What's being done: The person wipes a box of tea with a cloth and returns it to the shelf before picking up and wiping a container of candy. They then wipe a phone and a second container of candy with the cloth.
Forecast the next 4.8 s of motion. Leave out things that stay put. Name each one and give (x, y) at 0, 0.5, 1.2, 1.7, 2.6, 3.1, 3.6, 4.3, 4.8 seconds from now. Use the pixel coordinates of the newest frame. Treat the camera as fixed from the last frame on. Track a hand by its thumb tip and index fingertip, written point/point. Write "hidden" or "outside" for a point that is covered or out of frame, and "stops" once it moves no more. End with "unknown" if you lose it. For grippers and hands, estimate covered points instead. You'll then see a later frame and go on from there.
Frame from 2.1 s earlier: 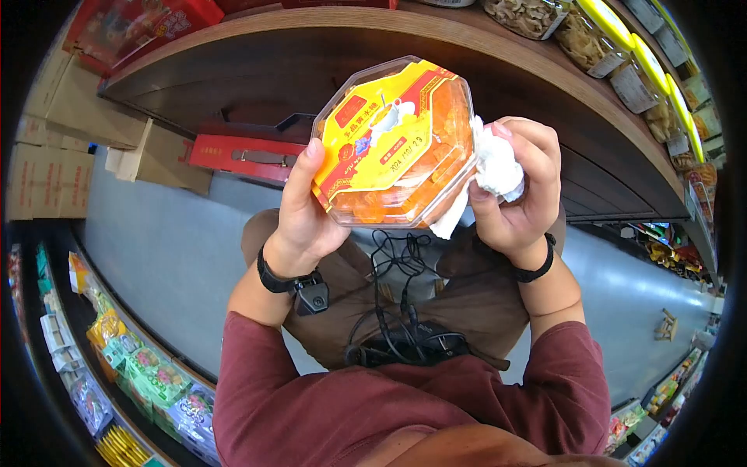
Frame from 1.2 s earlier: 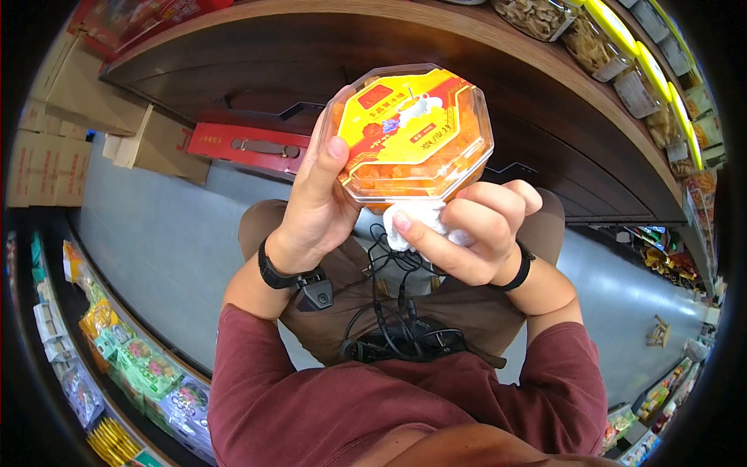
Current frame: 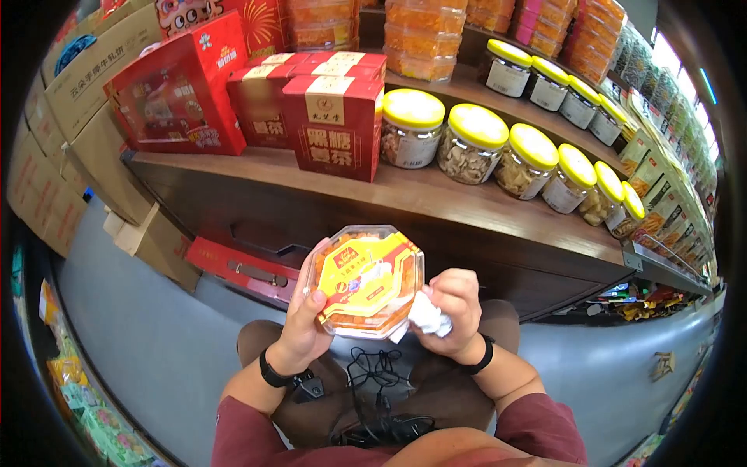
octagonal clear candy container with yellow label: (366, 281) (360, 272) (366, 278) (367, 293) (486, 247) (521, 91) (503, 92) (502, 104) (502, 104)
crumpled white cloth: (426, 315) (396, 348) (441, 280) (434, 302) hidden hidden hidden (541, 102) outside
left hand: (322, 291)/(328, 240) (323, 295)/(316, 238) (316, 299)/(317, 240) (302, 300)/(329, 252) (281, 315)/(368, 257) (323, 329)/(399, 279) (316, 341)/(389, 284) (326, 359)/(383, 312) (330, 300)/(353, 272)
right hand: (401, 318)/(427, 294) (395, 342)/(387, 330) (427, 282)/(424, 248) (401, 354)/(420, 259) (511, 260)/(543, 220) (540, 107)/(556, 73) (525, 112)/(526, 75) (535, 108)/(524, 75) unknown

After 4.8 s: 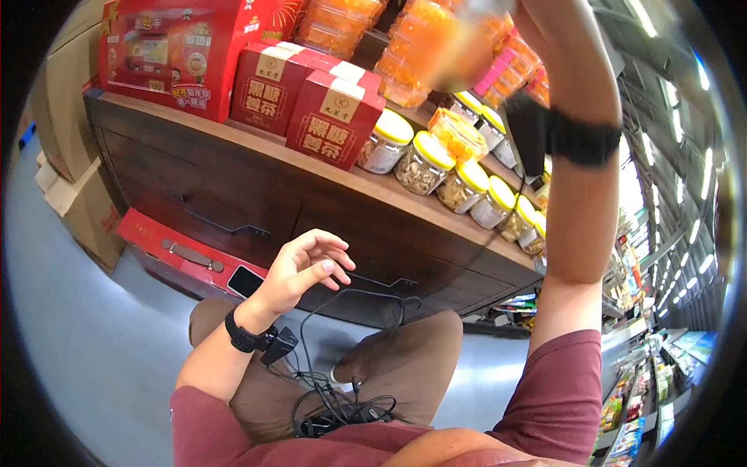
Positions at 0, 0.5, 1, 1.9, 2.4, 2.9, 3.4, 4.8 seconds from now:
octagonal clear candy container with yellow label: hidden (343, 2) (343, 2) outside (337, 250) (362, 273) (362, 278) (354, 287)
crumpled white cloth: (484, 7) outside (363, 13) (379, 16) (398, 288) (434, 259) (416, 258) (397, 267)
left hand: (333, 263)/(344, 245) (318, 245)/(330, 235) (298, 251)/(305, 236) (278, 236)/(299, 217) (295, 286)/(285, 213) (357, 287)/(344, 241) (360, 291)/(351, 247) (356, 299)/(350, 258)
right hand: outside outside outside outside (352, 301)/(361, 237) (426, 259)/(436, 233) (396, 253)/(404, 244) (393, 269)/(391, 258)

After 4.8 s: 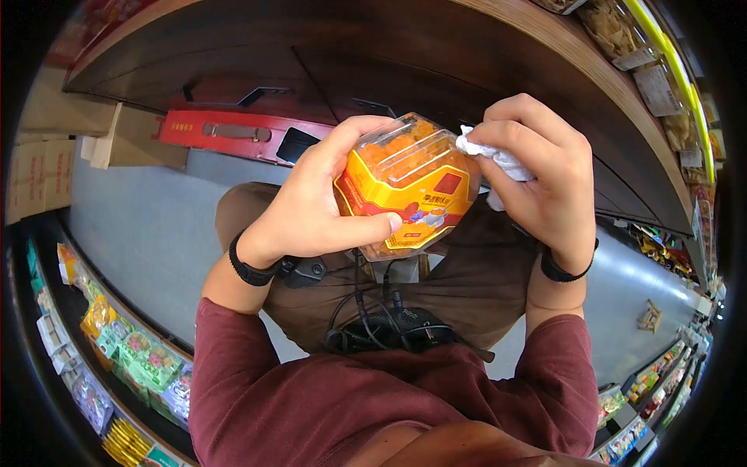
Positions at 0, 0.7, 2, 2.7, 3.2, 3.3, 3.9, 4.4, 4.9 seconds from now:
octagonal clear candy container with yellow label: (406, 187) (401, 190) (404, 188) (402, 197) (388, 164) (386, 166) (336, 132) (329, 110) (327, 109)
crumpled white cloth: (496, 160) (452, 140) (500, 155) (478, 142) (513, 167) (515, 173) (488, 195) (474, 190) (467, 178)
left hand: (397, 223)/(397, 129) (388, 223)/(395, 130) (379, 216)/(386, 121) (386, 227)/(396, 134) (339, 207)/(341, 90) (334, 215)/(338, 89) (262, 202)/(269, 85) (257, 190)/(260, 87) (263, 183)/(250, 85)
right hand: (488, 160)/(483, 139) (470, 161)/(463, 138) (494, 163)/(488, 150) (464, 165)/(458, 151) (492, 152)/(493, 134) (495, 157)/(495, 140) (465, 175)/(468, 160) (452, 167)/(462, 153) (451, 154)/(459, 140)

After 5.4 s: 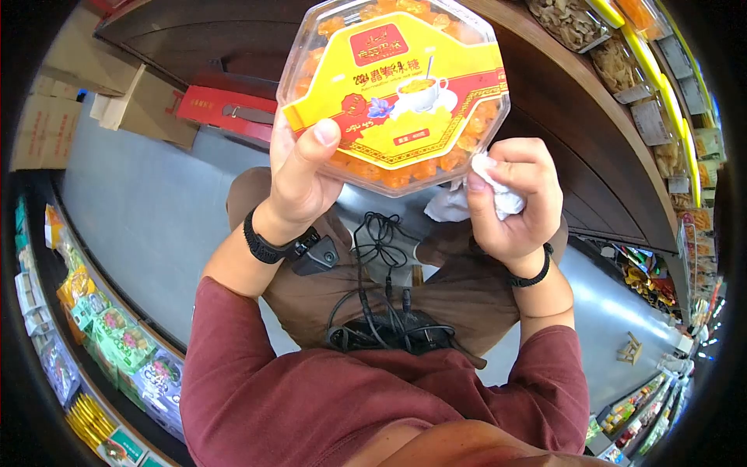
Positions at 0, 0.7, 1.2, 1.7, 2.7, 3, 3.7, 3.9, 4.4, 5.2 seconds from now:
octagonal clear candy container with yellow label: (393, 91) (395, 86) (369, 77) (363, 77) (399, 94) (431, 131) (430, 154) (442, 200) (464, 189) (443, 255)
crumpled white cloth: (481, 194) (488, 169) (465, 185) (428, 197) (530, 145) (558, 159) (567, 165) (554, 143) (539, 155) (495, 239)
left hand: (330, 127)/(339, 59) (352, 141)/(348, 51) (328, 157)/(324, 61) (348, 168)/(331, 61) (249, 121)/(366, 77) (345, 125)/(405, 106) (352, 91)/(414, 110) (372, 112)/(429, 140) (409, 121)/(438, 137) (417, 214)/(445, 169)
right hand: (463, 178)/(481, 167) (483, 138)/(498, 135) (453, 153)/(469, 150) (412, 171)/(423, 162) (521, 128)/(534, 114) (541, 142)/(550, 130) (544, 163)/(555, 133) (563, 151)/(540, 117) (542, 161)/(523, 123) (493, 258)/(456, 209)

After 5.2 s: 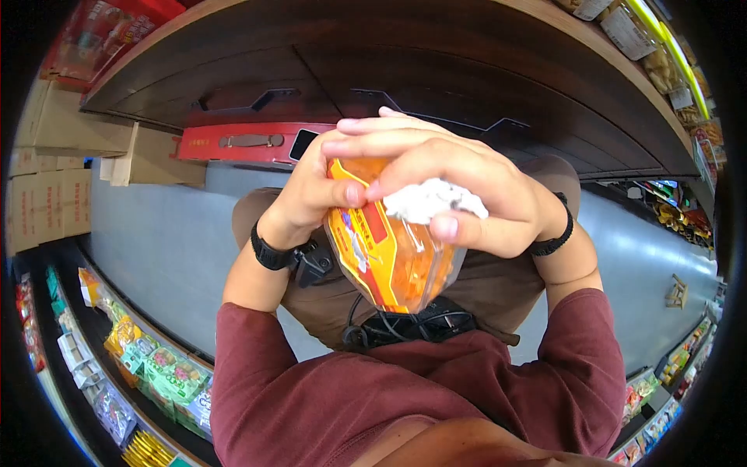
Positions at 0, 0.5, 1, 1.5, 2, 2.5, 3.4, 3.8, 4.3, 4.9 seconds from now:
octagonal clear candy container with yellow label: (391, 231) (405, 227) (385, 213) (370, 169) (365, 159) (366, 167) (346, 144) (362, 146) (361, 166) (351, 151)
crumpled white cloth: (432, 202) (402, 135) (415, 166) (403, 137) (436, 129) (390, 141) (469, 122) (442, 122) (407, 135) (384, 124)
left hand: (355, 196)/(393, 144) (372, 209)/(399, 131) (380, 245)/(390, 107) (389, 198)/(339, 77) (372, 207)/(345, 122) (396, 200)/(366, 134) (335, 206)/(286, 116) (367, 191)/(330, 114) (331, 115)/(350, 122) (363, 157)/(339, 114)
right hand: (433, 223)/(378, 181) (403, 138)/(358, 137) (418, 198)/(375, 175) (376, 192)/(366, 118) (399, 188)/(400, 90) (382, 188)/(340, 126) (450, 126)/(445, 91) (421, 126)/(423, 105) (395, 142)/(387, 124) (396, 127)/(389, 115)

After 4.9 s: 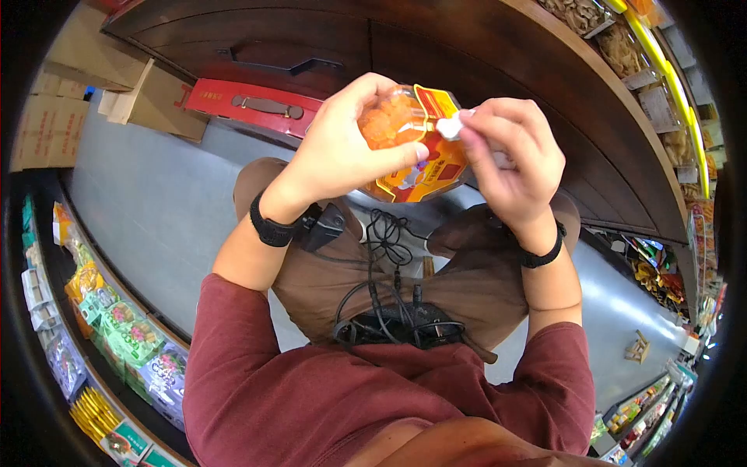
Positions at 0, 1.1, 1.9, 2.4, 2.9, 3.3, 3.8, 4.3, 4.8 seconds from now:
octagonal clear candy container with yellow label: (409, 142) (422, 177) (433, 179) (450, 155) (452, 159) (458, 166) (464, 157) (469, 163) (454, 144)
crumpled white cloth: (458, 127) (432, 161) (510, 197) (460, 232) (508, 142) (505, 140) (455, 172) (457, 196) (510, 136)
left hand: (420, 152)/(404, 103) (430, 200)/(438, 94) (413, 226)/(402, 65) (411, 217)/(433, 109) (425, 207)/(438, 87) (445, 215)/(447, 90) (451, 212)/(446, 89) (458, 224)/(451, 89) (448, 196)/(432, 72)
right hand: (464, 133)/(469, 121) (429, 159)/(428, 148) (451, 258)/(473, 175) (444, 231)/(457, 213) (498, 162)/(518, 102) (498, 137)/(510, 105) (459, 198)/(460, 165) (470, 219)/(459, 194) (506, 127)/(511, 116)

